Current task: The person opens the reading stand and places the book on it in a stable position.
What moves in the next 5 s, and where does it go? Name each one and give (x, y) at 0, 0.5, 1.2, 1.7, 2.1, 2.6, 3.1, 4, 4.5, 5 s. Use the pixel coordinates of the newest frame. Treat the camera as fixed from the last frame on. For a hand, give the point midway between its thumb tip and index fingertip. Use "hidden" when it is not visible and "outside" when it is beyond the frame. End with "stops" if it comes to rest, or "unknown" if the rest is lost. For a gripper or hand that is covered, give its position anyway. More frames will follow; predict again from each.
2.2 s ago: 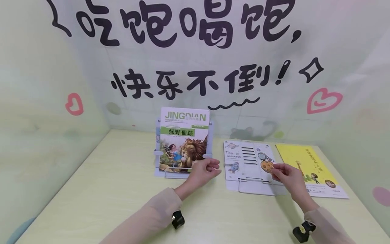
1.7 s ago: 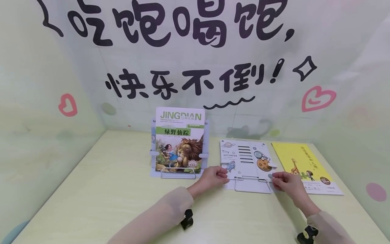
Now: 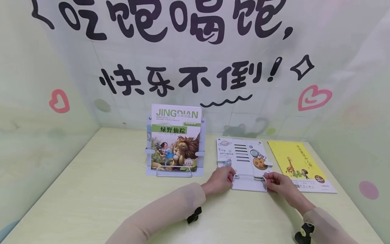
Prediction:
white space-themed reading stand: (243, 161) (244, 162) (245, 163) (245, 162) (245, 163) (245, 163) (245, 162) (246, 160) (250, 158) (252, 158)
left hand: (227, 180) (226, 179) (227, 178) (227, 180) (219, 156) (214, 151) (215, 152) (216, 153) (218, 150) (218, 149)
right hand: (258, 181) (259, 182) (258, 185) (259, 185) (273, 164) (268, 159) (265, 161) (266, 159) (271, 158) (274, 162)

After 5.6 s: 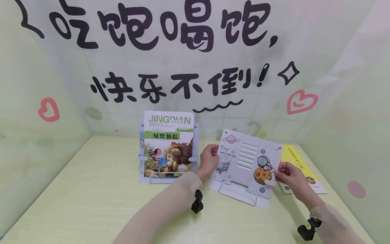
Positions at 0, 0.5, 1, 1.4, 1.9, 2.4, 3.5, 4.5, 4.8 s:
white space-themed reading stand: (247, 163) (247, 164) (248, 165) (247, 168) (246, 171) (242, 172) (233, 179) (228, 178) (227, 176)
left hand: (212, 152) (213, 151) (214, 144) (235, 138) (253, 145) (253, 151) (242, 156) (235, 156) (232, 153)
right hand: (269, 171) (271, 175) (271, 180) (268, 184) (264, 188) (259, 191) (265, 175) (267, 178) (272, 180)

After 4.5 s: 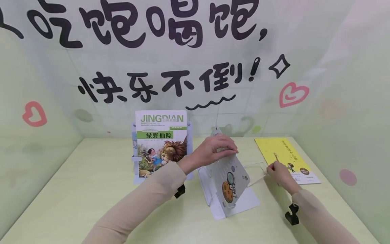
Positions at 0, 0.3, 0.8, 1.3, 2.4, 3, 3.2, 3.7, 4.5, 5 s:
white space-themed reading stand: (224, 175) (223, 173) (223, 172) (223, 172) (226, 170) (228, 169) (229, 170) (230, 170) stops
left hand: (230, 153) (226, 150) (222, 149) (223, 149) (229, 147) (235, 147) (237, 148) (241, 149) (245, 151) (246, 151)
right hand: (263, 171) (267, 173) (268, 175) (252, 183) (241, 186) stops

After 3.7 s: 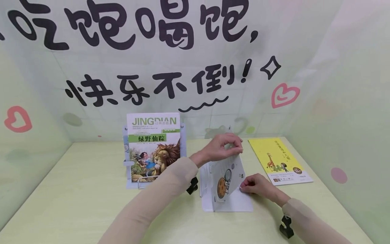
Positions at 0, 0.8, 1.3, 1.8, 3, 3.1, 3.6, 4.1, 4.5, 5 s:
left hand: (235, 151) (238, 152) (239, 153) (238, 153) (245, 156) (245, 156) (246, 156) (245, 156) stops

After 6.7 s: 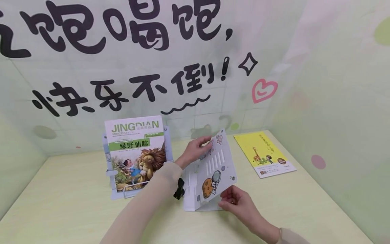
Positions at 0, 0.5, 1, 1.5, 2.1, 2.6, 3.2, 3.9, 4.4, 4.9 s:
white space-themed reading stand: (213, 170) (212, 170) (214, 166) (215, 159) (211, 149) (208, 146) (207, 145) (208, 145) (202, 146) (202, 146)
left hand: (206, 141) (206, 142) (200, 141) (190, 141) (182, 145) (181, 147) (181, 147) (182, 144) (217, 155) (230, 170)
right hand: (214, 197) (210, 194) (223, 189) (234, 171) (233, 148) (229, 142) (228, 139) (240, 139) (276, 153) (279, 160)

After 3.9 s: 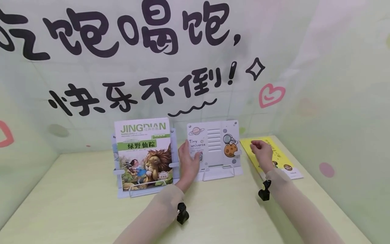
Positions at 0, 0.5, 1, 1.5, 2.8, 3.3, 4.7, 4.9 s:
yellow book with giraffe cover: (273, 157) (273, 157) (268, 157) (266, 158) (272, 161) (269, 156) (219, 123) (216, 121)
left hand: (188, 146) (222, 158) (235, 174) (243, 174) (251, 181) (244, 178) (194, 139) (191, 137)
right hand: (246, 144) (283, 159) (285, 166) (285, 173) (284, 182) (279, 168) (236, 130) (233, 128)

